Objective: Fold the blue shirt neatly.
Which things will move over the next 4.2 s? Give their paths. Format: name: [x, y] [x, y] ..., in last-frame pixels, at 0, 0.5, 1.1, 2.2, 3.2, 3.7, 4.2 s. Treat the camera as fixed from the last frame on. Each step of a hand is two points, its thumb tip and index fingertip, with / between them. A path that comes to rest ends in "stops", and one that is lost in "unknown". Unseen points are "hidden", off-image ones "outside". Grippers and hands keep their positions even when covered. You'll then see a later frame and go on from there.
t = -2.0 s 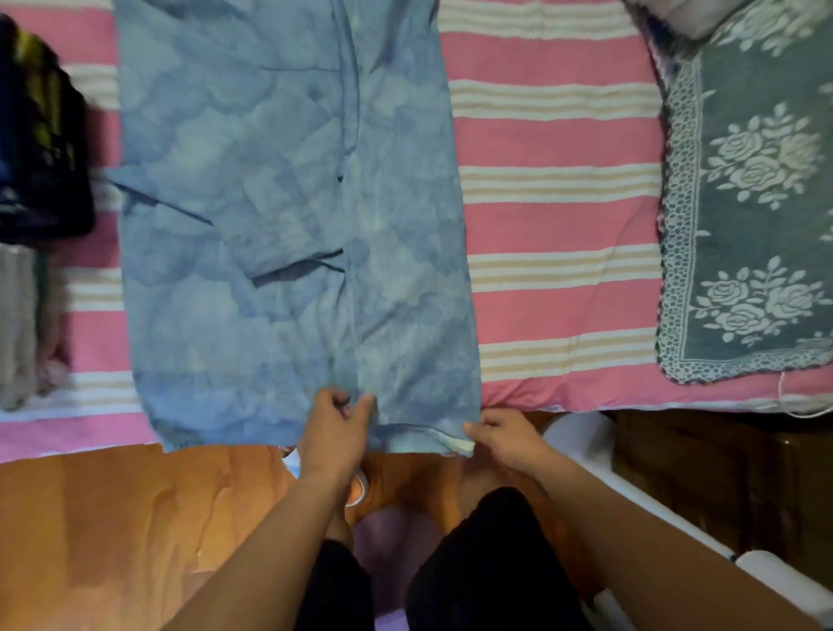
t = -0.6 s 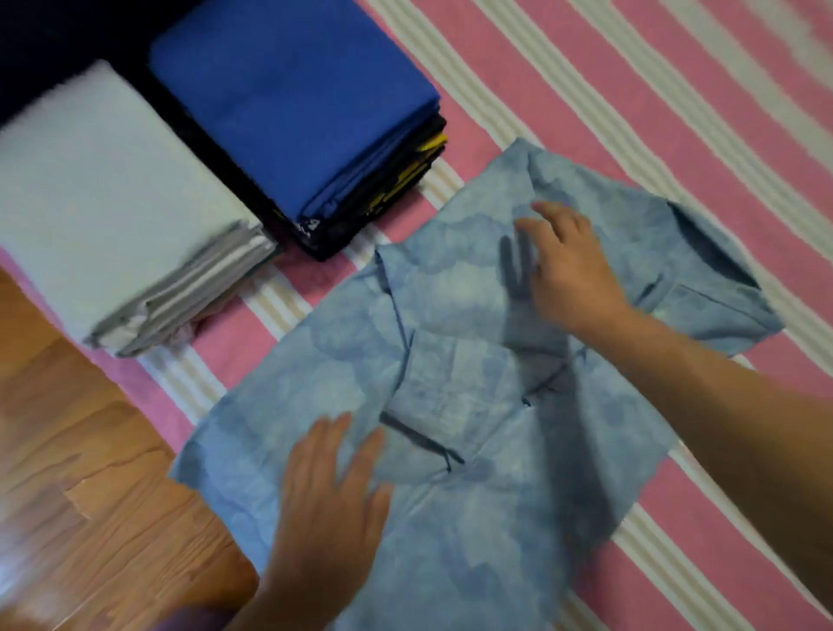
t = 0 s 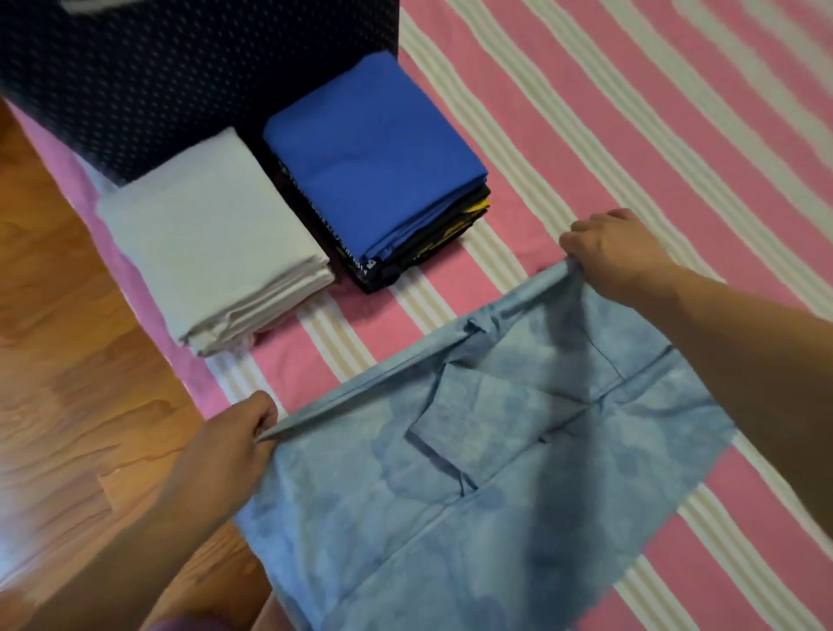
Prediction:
light blue patterned shirt: [508, 436] [532, 500] [547, 487] [558, 466] [578, 463] [577, 447] [578, 447]
left hand: [265, 443]/[259, 437] outside [513, 576]/[506, 543] [398, 562]/[415, 483] [612, 445]/[610, 388] [599, 484]/[602, 429] [600, 486]/[599, 433]
right hand: [607, 267]/[589, 262] [698, 363]/[692, 360] [677, 372]/[677, 372] [642, 335]/[649, 324] [684, 329]/[699, 298] [630, 323]/[649, 292] [617, 334]/[637, 299]

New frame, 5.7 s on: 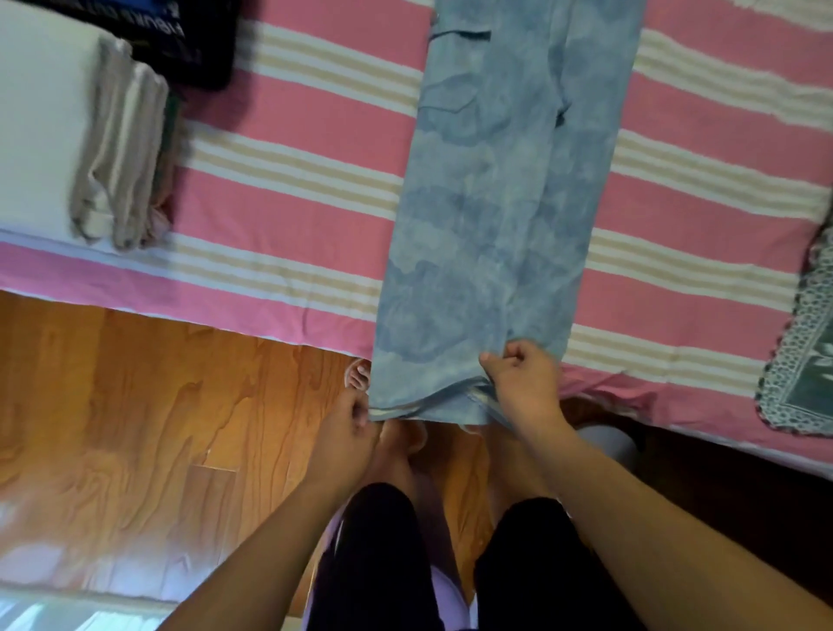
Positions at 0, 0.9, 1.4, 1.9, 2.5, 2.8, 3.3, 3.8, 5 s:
light blue patterned shirt: [514, 130] [518, 140] [539, 99] [532, 97] [527, 94] [530, 86] [528, 83] [531, 80] [515, 140]
left hand: [386, 416]/[376, 408] [375, 350]/[439, 320] [438, 223]/[449, 242] [399, 235]/[391, 250] [450, 243]/[476, 196] [411, 305]/[453, 245] [380, 274]/[435, 212] [409, 245]/[441, 177] [495, 238]/[494, 188]
right hand: [481, 355]/[498, 366] [550, 388]/[504, 336] [554, 298]/[539, 283] [589, 244]/[578, 275] [540, 252]/[547, 197] [550, 327]/[543, 248] [559, 312]/[549, 231] [604, 249]/[573, 203] [594, 216]/[583, 237]

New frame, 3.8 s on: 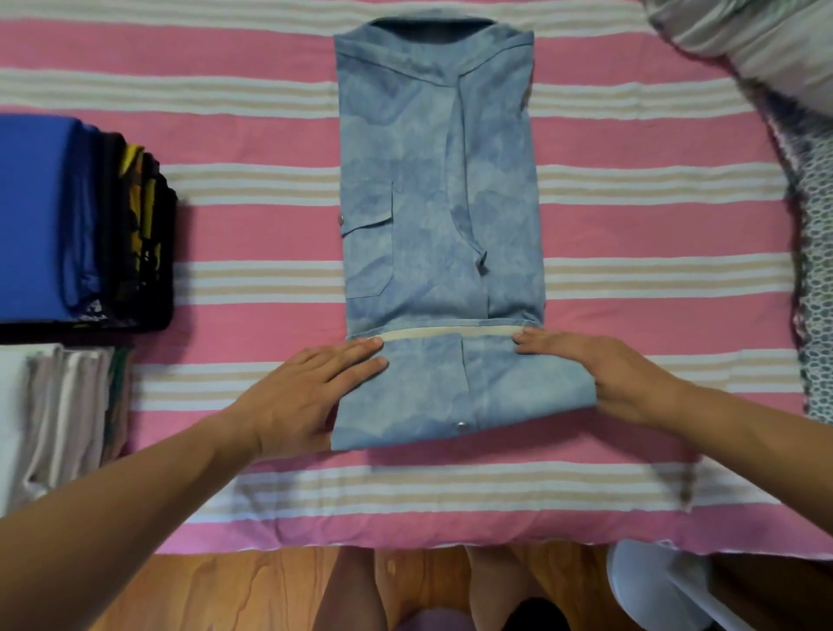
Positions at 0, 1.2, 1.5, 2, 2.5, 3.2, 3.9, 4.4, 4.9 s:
light blue patterned shirt: [442, 247] [445, 298] [444, 296] [445, 301] [446, 314] [461, 377] [455, 406] stops
left hand: [364, 431]/[382, 353] [451, 400]/[438, 347] [451, 386]/[437, 335] [443, 373]/[441, 329] [392, 192]/[373, 152] [336, 389]/[359, 351] [451, 417]/[441, 345] [425, 433]/[410, 378] [348, 425]/[349, 457]
right hand: [569, 379]/[520, 343] [545, 355]/[543, 371] [478, 353]/[494, 303] [489, 363]/[511, 320] [503, 194]/[507, 170] [591, 361]/[595, 343] [516, 391]/[521, 342] [495, 443]/[501, 386] [555, 414]/[561, 449]

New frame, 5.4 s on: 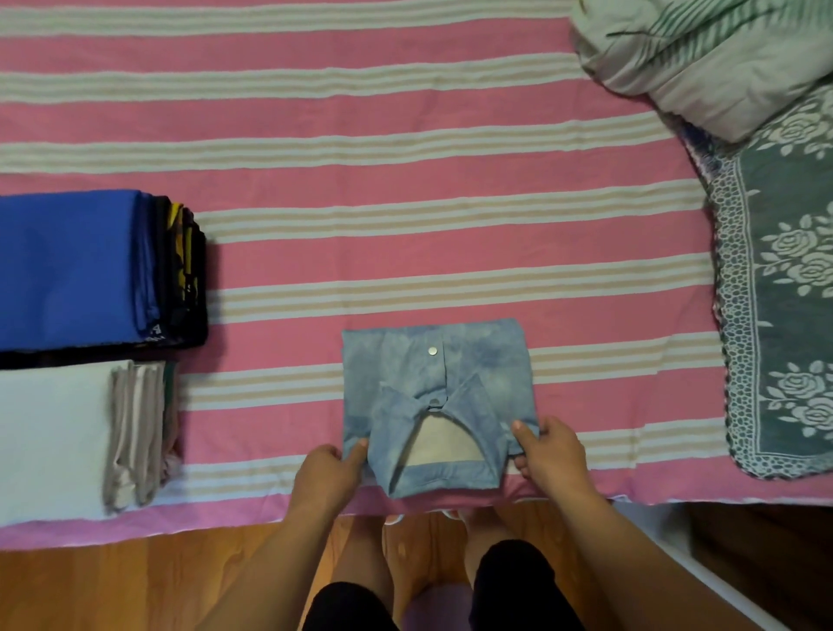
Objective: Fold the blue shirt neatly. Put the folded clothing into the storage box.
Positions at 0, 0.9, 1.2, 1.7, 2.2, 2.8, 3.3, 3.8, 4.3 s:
light blue patterned shirt: [439, 406] [438, 397] [440, 399] [293, 417] [296, 415] [286, 424] stops
left hand: [370, 440]/[353, 462] [382, 381]/[353, 349] [358, 367]/[352, 380] [193, 425]/[177, 385] [290, 423]/[280, 376] outside unknown
right hand: [515, 421]/[523, 436] [488, 367]/[506, 335] [490, 358]/[505, 362] [344, 393]/[357, 374] [305, 410]/[330, 364] [49, 626]/[112, 527] unknown

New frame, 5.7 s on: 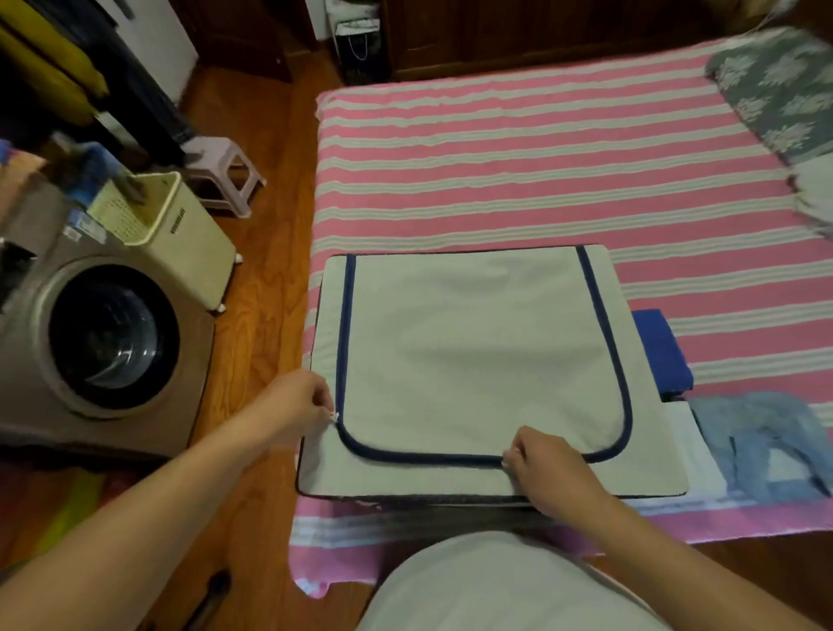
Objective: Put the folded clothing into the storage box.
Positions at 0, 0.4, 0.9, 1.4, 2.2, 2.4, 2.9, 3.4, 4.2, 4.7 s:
gray zippered storage box lid: [475, 354] [477, 358] [481, 349] [492, 350] [489, 347] [491, 340] [567, 222] [479, 140] [469, 245] [469, 245]
left hand: [329, 416]/[330, 416] [331, 255]/[340, 248] [444, 438]/[441, 431] [484, 444]/[485, 447] [489, 464]/[497, 460] [491, 457]/[503, 452] [546, 181]/[554, 159] [389, 77]/[390, 51] [412, 249]/[401, 226] [778, 488]/[780, 463]
right hand: [510, 446]/[519, 460] [511, 451]/[516, 467] [513, 454]/[522, 470] [520, 451]/[527, 471] [611, 272]/[613, 279] [593, 229]/[585, 234] [609, 228]/[626, 233] [561, 17]/[563, 18] [651, 301]/[656, 273] outside

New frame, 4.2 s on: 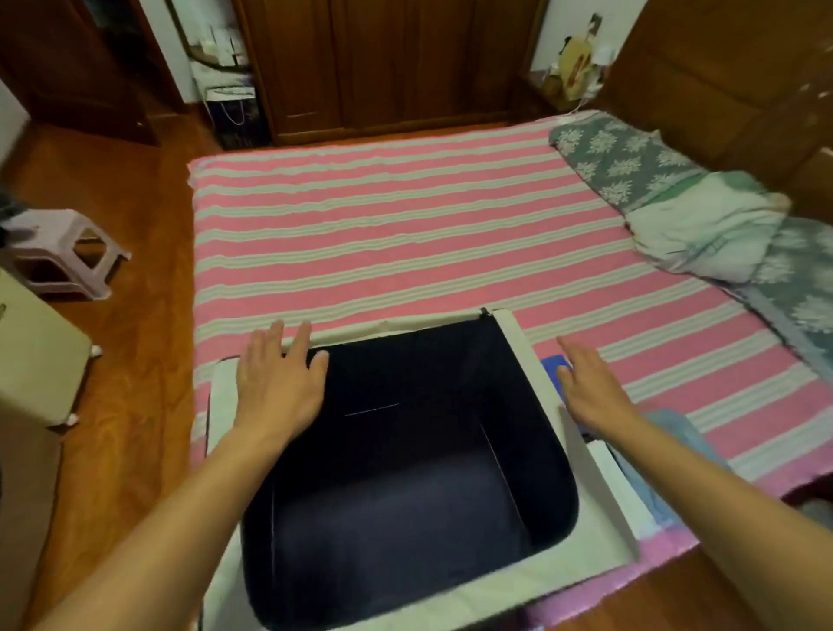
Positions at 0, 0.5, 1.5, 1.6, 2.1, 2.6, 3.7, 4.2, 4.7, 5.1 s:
stack of folded white clothes: [622, 492] [622, 492] [594, 498] [598, 498] [617, 529] [794, 520] [356, 459] [342, 494] stops
left hand: [319, 351]/[302, 323] [719, 552]/[710, 519] [582, 510]/[563, 480] [587, 514]/[567, 484] [614, 551]/[580, 517] [769, 551]/[743, 492] [333, 487]/[325, 436] [343, 529]/[320, 471] [348, 554]/[324, 473] [401, 458]/[403, 449]
right hand: [565, 367]/[562, 338] [745, 494]/[734, 471] [601, 501]/[597, 459] [609, 504]/[605, 461] [633, 535]/[623, 489] [797, 527]/[786, 465] [376, 462]/[390, 414] [359, 509]/[365, 453] [353, 526]/[350, 473] [406, 448]/[398, 416]

